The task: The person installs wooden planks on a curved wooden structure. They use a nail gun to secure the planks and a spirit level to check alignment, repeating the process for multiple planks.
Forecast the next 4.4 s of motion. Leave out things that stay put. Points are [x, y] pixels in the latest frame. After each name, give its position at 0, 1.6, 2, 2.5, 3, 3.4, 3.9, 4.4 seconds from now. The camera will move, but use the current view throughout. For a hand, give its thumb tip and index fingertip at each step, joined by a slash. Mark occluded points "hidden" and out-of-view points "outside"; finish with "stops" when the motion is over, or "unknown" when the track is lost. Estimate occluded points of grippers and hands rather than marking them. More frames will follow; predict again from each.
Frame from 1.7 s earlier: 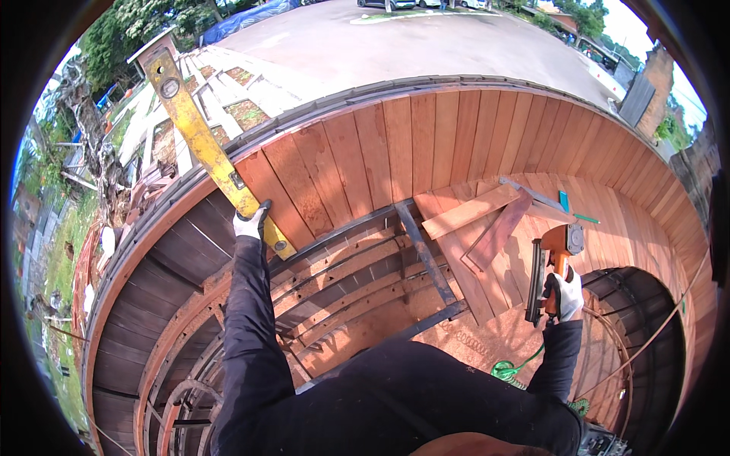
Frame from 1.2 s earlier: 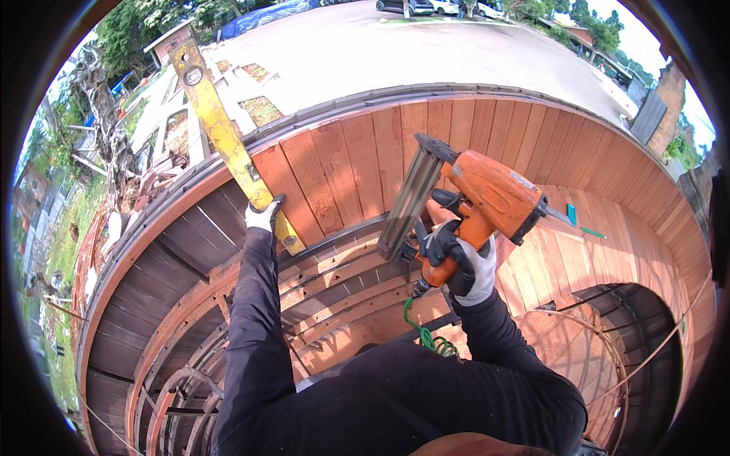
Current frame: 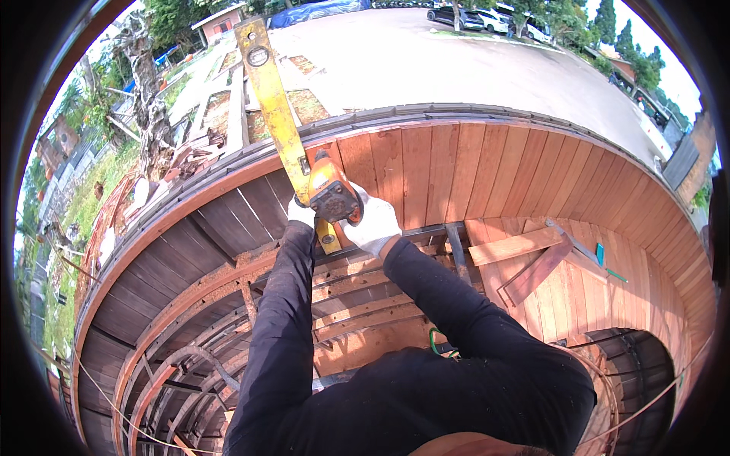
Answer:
orange nail gun: [333, 194] [369, 274] [367, 271] [363, 271] [370, 270] [370, 242] [357, 201] [343, 195]
left hand: [313, 194]/[311, 186] [323, 201]/[312, 193] [324, 198]/[313, 191] [324, 198]/[312, 192] [325, 198]/[313, 191] [321, 196]/[309, 189] [328, 196]/[315, 189] [298, 192]/[302, 184]
right hand: [341, 217]/[350, 187] [377, 290]/[379, 264] [374, 286]/[375, 264] [372, 286]/[372, 265] [379, 282]/[380, 261] [368, 262]/[375, 241] [360, 223]/[368, 194] [342, 219]/[351, 189]

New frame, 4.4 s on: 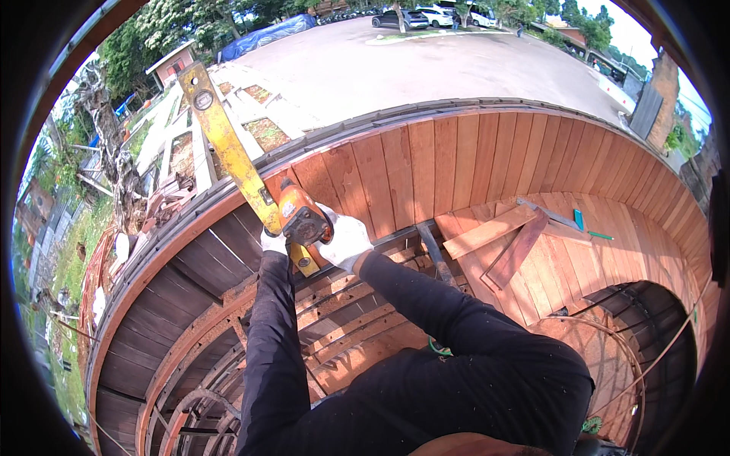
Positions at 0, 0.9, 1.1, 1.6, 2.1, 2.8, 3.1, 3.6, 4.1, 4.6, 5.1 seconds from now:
yellow spirit level: [245, 177] [238, 178] [245, 176] [243, 177] [235, 187] [266, 283] [277, 292] [283, 305] [283, 307] [281, 309] [375, 241]
orange nail gun: [303, 217] [550, 260] [571, 273] [537, 274] [533, 270] [530, 291] stops
reddish wooden plank: hidden hidden hidden hidden hidden [319, 449] [319, 449] [319, 449] [325, 447] [327, 455] outside
left hand: [270, 221]/[273, 213] [288, 220]/[275, 214] [292, 218]/[278, 212] [291, 219]/[277, 213] [284, 225]/[266, 222] [345, 345]/[326, 323] [308, 411]/[303, 405] [345, 453]/[350, 455] outside outside outside
right hand: [313, 240]/[316, 210] [544, 268]/[538, 267] [558, 275]/[559, 275] [527, 291]/[550, 270] [524, 285]/[544, 263] [371, 362]/[361, 352] [364, 358]/[358, 352] [356, 363]/[353, 352] [355, 366]/[347, 347] [358, 375]/[353, 356] [402, 339]/[399, 321]

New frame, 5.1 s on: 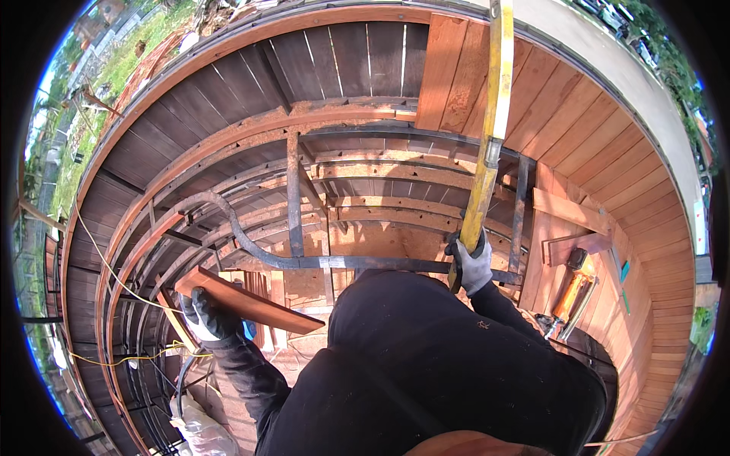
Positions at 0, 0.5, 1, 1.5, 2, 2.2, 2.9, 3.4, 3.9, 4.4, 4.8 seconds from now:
yellow spirit level: [493, 139] [529, 153] [531, 159] [534, 164] [532, 172] [530, 172] [530, 171] [530, 172] [517, 176] [535, 184] [529, 188]
reddish wooden plank: [251, 302] [365, 91] [406, 66] [408, 68] [409, 67] [406, 68] [408, 64] [407, 64] [351, 115] [343, 256] [320, 325]
left hand: [208, 292]/[197, 277] [347, 42]/[345, 33] [406, 42]/[402, 37] [415, 81]/[409, 71] [410, 92]/[409, 84] [403, 90]/[401, 81] [402, 68]/[399, 60] [405, 79]/[402, 73] [333, 119]/[333, 113] [370, 287]/[333, 255] [345, 333]/[320, 326]
right hand: [455, 243]/[462, 225] [484, 245]/[490, 236] [480, 258]/[489, 251] [484, 258]/[488, 252] [484, 257]/[488, 254] [483, 257]/[486, 253] [483, 257]/[488, 250] [483, 259]/[490, 250] [477, 255]/[485, 247] [494, 251]/[489, 249] [493, 246]/[489, 245]

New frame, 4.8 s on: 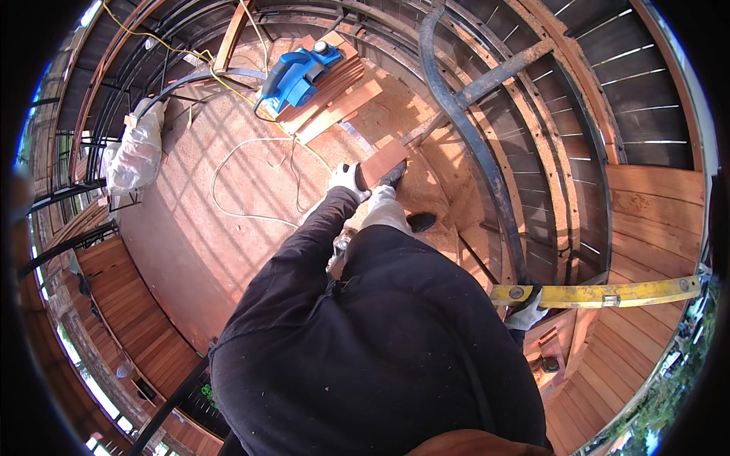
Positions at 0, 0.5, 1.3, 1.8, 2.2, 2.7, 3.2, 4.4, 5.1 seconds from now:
reddish wooden plank: [376, 166] [377, 153] [367, 104] [367, 104] [367, 104] [367, 104] [367, 104] outside [645, 123]
blue electric planer: [297, 78] [297, 78] [304, 69] [311, 81] [352, 134] [362, 138] [363, 138] [354, 137] [354, 137]
left hand: [369, 193]/[358, 163] [380, 167]/[373, 146] [305, 80]/[282, 56] [298, 89]/[287, 72] [343, 131]/[328, 123] [365, 131]/[340, 127] [359, 135]/[344, 128] [302, 25]/[296, 17] [610, 121]/[621, 112]
right hand: [540, 288]/[536, 283] [540, 295]/[536, 292] [538, 298]/[531, 296] [541, 297]/[538, 294] [547, 296]/[544, 293] [546, 301]/[544, 299] [545, 297]/[544, 296] [524, 287]/[532, 290] [522, 293]/[537, 298]

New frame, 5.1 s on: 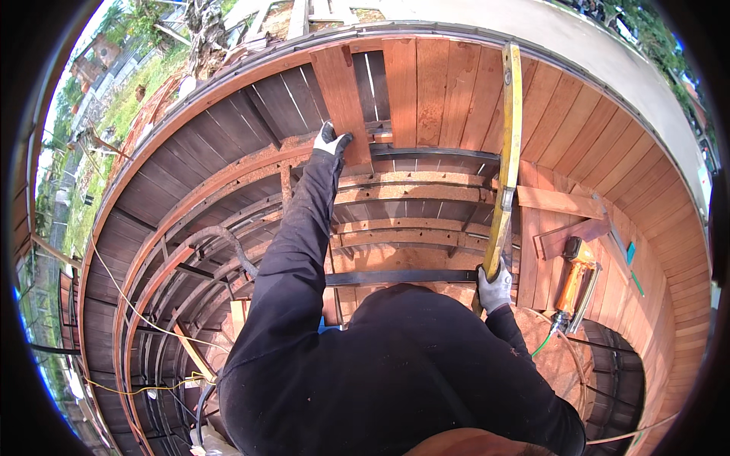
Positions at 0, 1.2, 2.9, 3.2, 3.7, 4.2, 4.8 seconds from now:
yellow spirit level: [509, 177] [519, 180] [331, 68] [335, 58] [347, 50] [348, 48] [349, 42]
reddish wooden plank: [342, 108] [378, 93] stops
left hand: [350, 136]/[345, 119] [382, 121]/[381, 110] [352, 82]/[344, 75] [354, 74]/[347, 66] [363, 73]/[356, 62] [368, 75]/[358, 63] [372, 76]/[360, 67]
right hand: [481, 269]/[495, 252] [487, 272]/[496, 259] [432, 68]/[435, 30] stops

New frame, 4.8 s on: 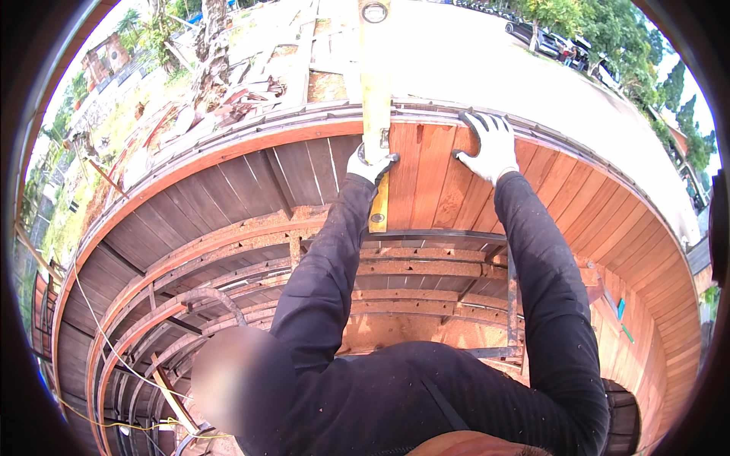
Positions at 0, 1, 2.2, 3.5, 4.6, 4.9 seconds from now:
yellow spirit level: [376, 114] [377, 117] [375, 116] [373, 129] stops
left hand: [397, 155]/[384, 142] [397, 155]/[384, 143] [396, 158]/[383, 146] [392, 181]/[383, 170] stops
right hand: [460, 150]/[467, 113] [461, 150]/[467, 113] [461, 150]/[467, 114] [417, 140]/[415, 112] stops

